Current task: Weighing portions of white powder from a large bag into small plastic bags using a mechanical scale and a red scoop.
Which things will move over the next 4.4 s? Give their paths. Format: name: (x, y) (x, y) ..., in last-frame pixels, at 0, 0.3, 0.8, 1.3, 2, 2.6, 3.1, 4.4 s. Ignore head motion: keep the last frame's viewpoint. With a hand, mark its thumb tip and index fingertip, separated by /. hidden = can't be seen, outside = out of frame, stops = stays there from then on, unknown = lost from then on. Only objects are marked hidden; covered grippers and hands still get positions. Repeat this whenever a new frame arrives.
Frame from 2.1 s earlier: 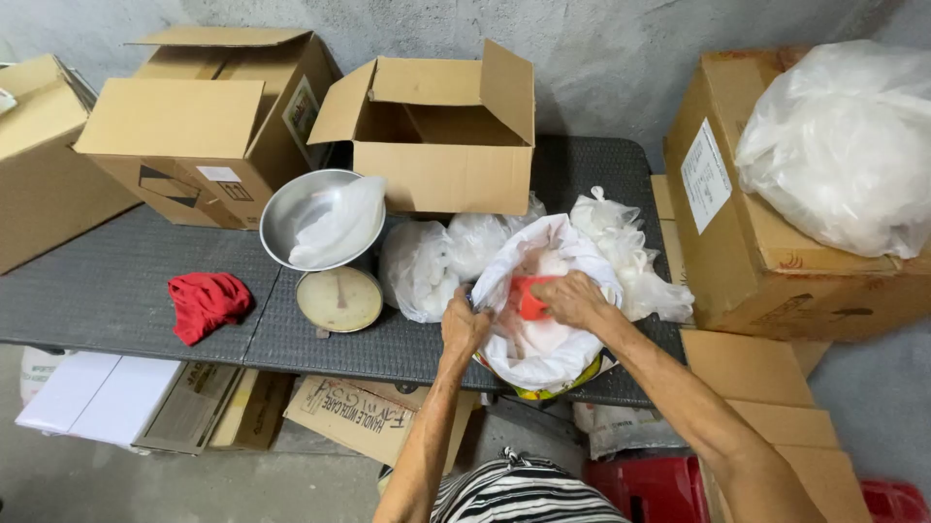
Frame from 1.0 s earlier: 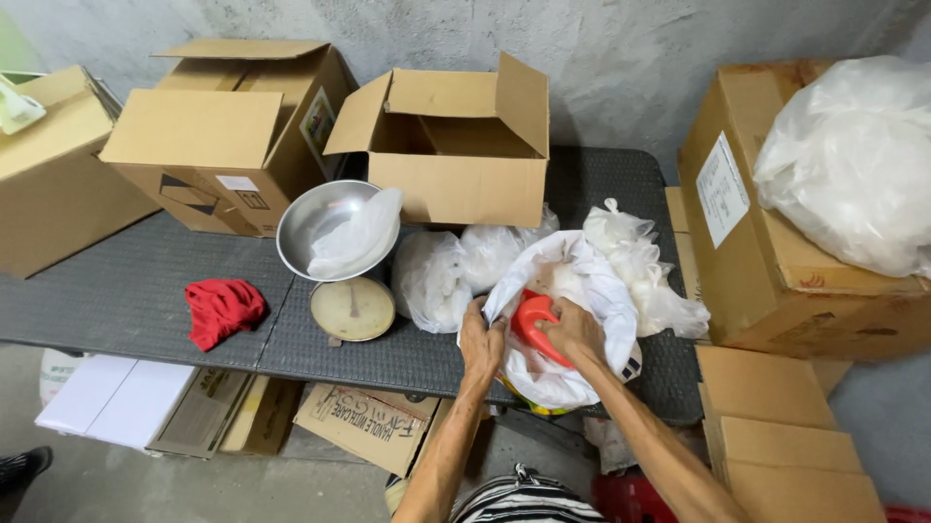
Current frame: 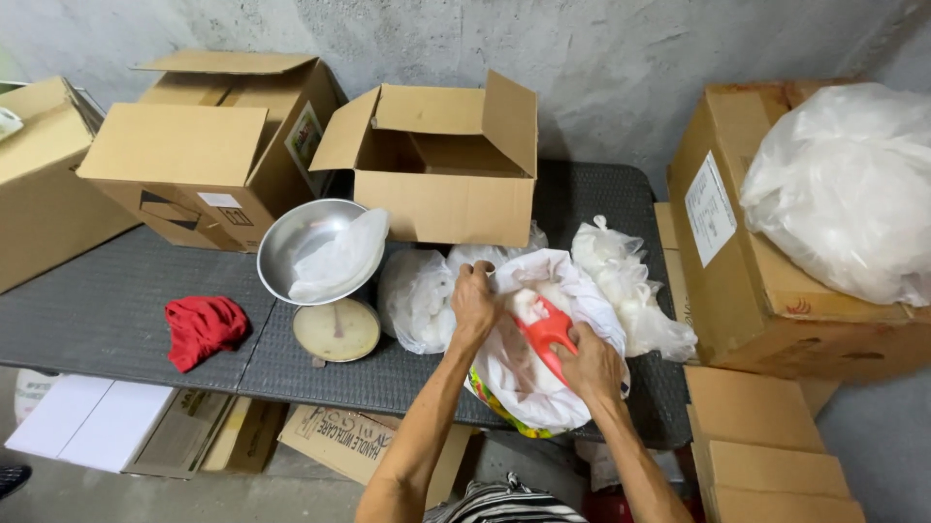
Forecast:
red plastic scoop: (548, 334) (556, 332) (563, 323) (469, 312) (287, 257) (249, 226) (281, 225) (424, 262)
small clear plastic bag: (340, 257) (340, 257) (340, 257) (337, 247) (312, 240) (313, 257) (314, 252) (305, 249)
large white sack of powder: (550, 341) (539, 342) (516, 339) (470, 346) stops
left hand: (496, 294)/(491, 268) (493, 304)/(486, 278) (473, 339)/(499, 307) (320, 277)/(312, 260) (263, 228)/(275, 221) (256, 225)/(269, 224) (257, 227)/(268, 219) (269, 236)/(239, 207)
right hand: (552, 351)/(570, 341) (562, 355)/(583, 346) (567, 351)/(594, 350) (477, 337)/(496, 338) (300, 272)/(316, 251) (244, 211)/(248, 212) (281, 213)/(279, 209) (435, 279)/(465, 263)

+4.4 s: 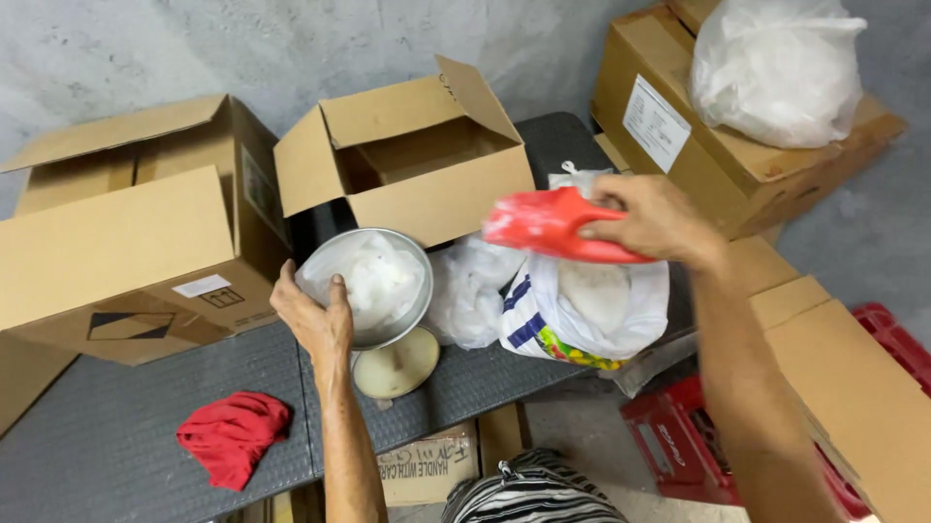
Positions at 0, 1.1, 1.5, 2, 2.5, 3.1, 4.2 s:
red plastic scoop: (556, 225) (655, 282) (643, 287) (613, 284) (621, 277) (640, 266) (662, 237)
small clear plastic bag: (367, 279) (406, 282) stops
large white sack of powder: (586, 302) (610, 279) (620, 278) (624, 275) (628, 274) (617, 277) (617, 270)
left hand: (335, 279)/(286, 262) (601, 319)/(550, 298) (609, 319)/(557, 299) (616, 321)/(562, 299) (616, 285)/(561, 266) (588, 280)/(569, 252) (581, 279)/(589, 255)
right hand: (582, 235)/(600, 209) (668, 289)/(658, 271) (652, 295)/(649, 278) (620, 293)/(615, 271) (626, 283)/(630, 270) (653, 274)/(661, 258) (683, 255)/(696, 247)

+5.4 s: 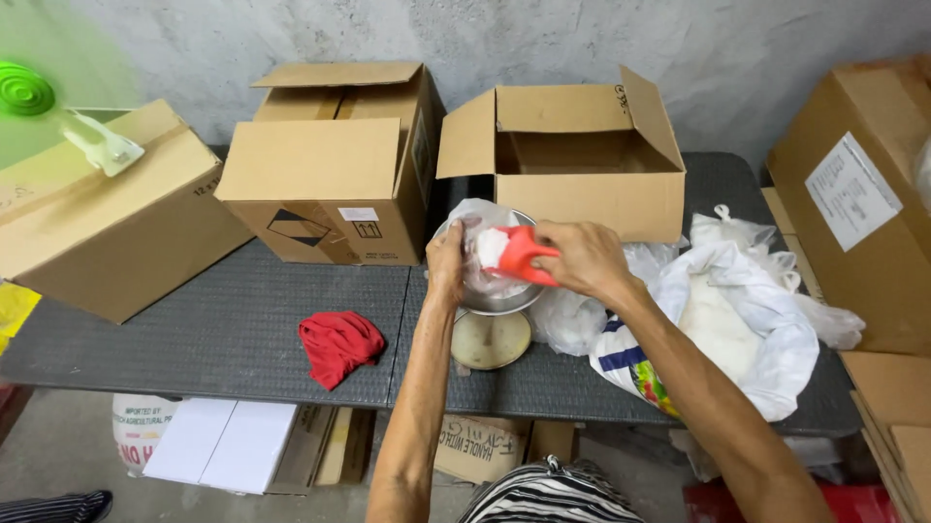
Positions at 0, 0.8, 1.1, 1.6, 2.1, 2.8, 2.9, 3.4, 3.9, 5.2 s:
red plastic scoop: (521, 254) (511, 238) (514, 233) (607, 245) (791, 352) (736, 371) stops
small clear plastic bag: (480, 250) (482, 256) (479, 256) (493, 260) (479, 255) (479, 255) (479, 255) (479, 255) (490, 271) (493, 219)
left hand: (458, 222)/(478, 222) (443, 223)/(461, 227) (440, 221)/(459, 222) (471, 240)/(444, 220) (578, 265)/(554, 235) (752, 319)/(733, 303) (764, 325)/(730, 300) (738, 363)/(744, 333) (466, 272)/(423, 245) (428, 150)/(442, 156)
right hand: (533, 264)/(541, 246) (528, 242)/(517, 223) (528, 241)/(530, 219) (632, 271)/(651, 264) (802, 352)/(824, 342) (789, 318)/(753, 297) (814, 313)/(787, 296) (755, 299)/(736, 287) (535, 238)/(538, 226) (537, 153)/(539, 154)

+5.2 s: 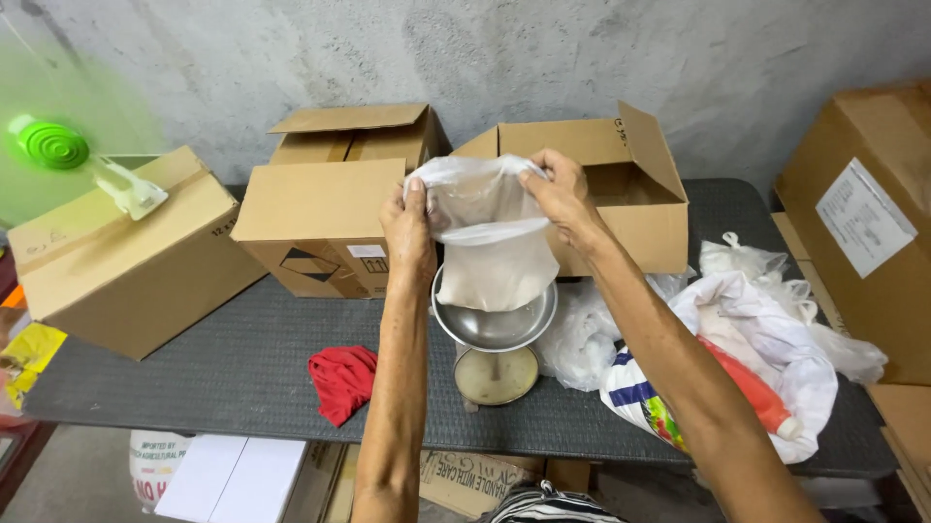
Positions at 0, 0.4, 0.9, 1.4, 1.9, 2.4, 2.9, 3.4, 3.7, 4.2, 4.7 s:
small clear plastic bag: (490, 240) (487, 259) (494, 248) (494, 230) (535, 208) (529, 269) (511, 269) (535, 290) (534, 293) (507, 299) (545, 288)
left hand: (416, 178)/(431, 182) (437, 183)/(440, 181) (481, 100)/(470, 85) (468, 74)/(470, 82) (523, 178)/(491, 108) (480, 295)/(459, 278) (496, 281)/(493, 266) (521, 299)/(522, 289) (519, 285)/(515, 298) (506, 296)/(500, 286) (529, 268)/(532, 265)
right hand: (524, 174)/(527, 176) (501, 203)/(502, 197) (495, 101)/(495, 88) (517, 189)/(535, 94) (481, 247)/(478, 251) (480, 260)/(471, 261) (447, 238)/(448, 263) (648, 186)/(649, 195) (608, 230)/(629, 196) (565, 274)/(563, 288) (508, 354)/(504, 373)

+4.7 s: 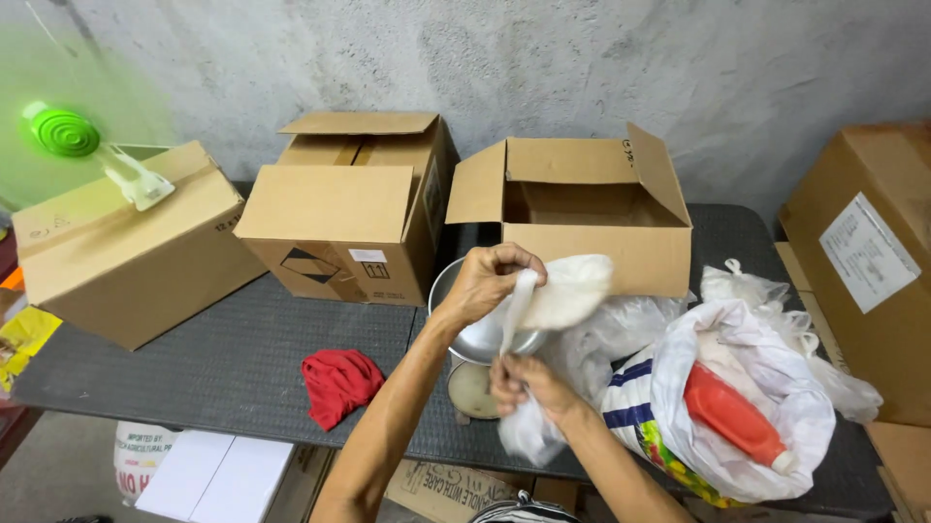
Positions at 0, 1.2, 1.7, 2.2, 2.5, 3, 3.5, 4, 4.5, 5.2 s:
small clear plastic bag: (550, 301) (511, 283) (513, 284) (513, 280) (512, 277) (510, 284) (525, 289) (528, 300) (693, 360) (803, 280)
left hand: (538, 277)/(541, 274) (496, 286)/(499, 286) (502, 292)/(502, 286) (501, 294)/(510, 292) (506, 298)/(509, 292) (491, 297)/(499, 297) (510, 310)/(503, 308) (535, 299)/(531, 288) (747, 348)/(741, 337) (715, 396)/(720, 354)
right hand: (507, 360)/(501, 379) (499, 306)/(504, 290) (511, 290)/(516, 288) (512, 289)/(518, 283) (507, 293)/(511, 289) (500, 321)/(510, 308) (504, 303)/(514, 300) (544, 345)/(570, 306) (721, 352)/(719, 344) (831, 274)/(847, 261)

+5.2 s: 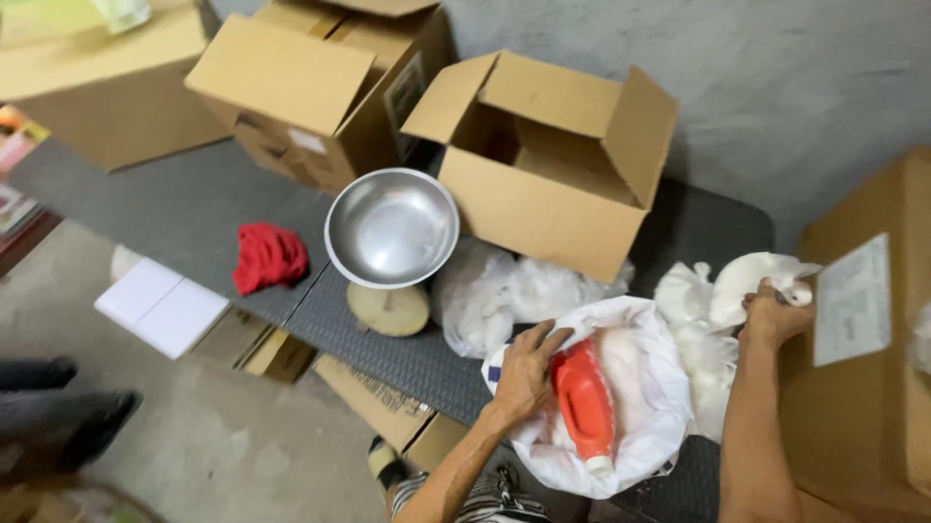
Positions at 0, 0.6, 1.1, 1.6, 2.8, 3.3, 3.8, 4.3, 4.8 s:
small clear plastic bag: (756, 285) (718, 287) stops
small clear plastic bag: (468, 311) (478, 303) (451, 311) (399, 313) (412, 425) (418, 501) outside outside outside
left hand: (547, 368)/(566, 329) (472, 321)/(456, 306) (415, 321)/(423, 319) (360, 327)/(376, 301) (398, 375)/(418, 378) (425, 484)/(434, 449) (426, 509)/(438, 501) outside outside
right hand: (759, 282)/(784, 274) (727, 318)/(731, 303) (476, 338)/(491, 313) (456, 328)/(458, 322) (469, 443)/(468, 424) (431, 514)/(452, 483) outside outside outside

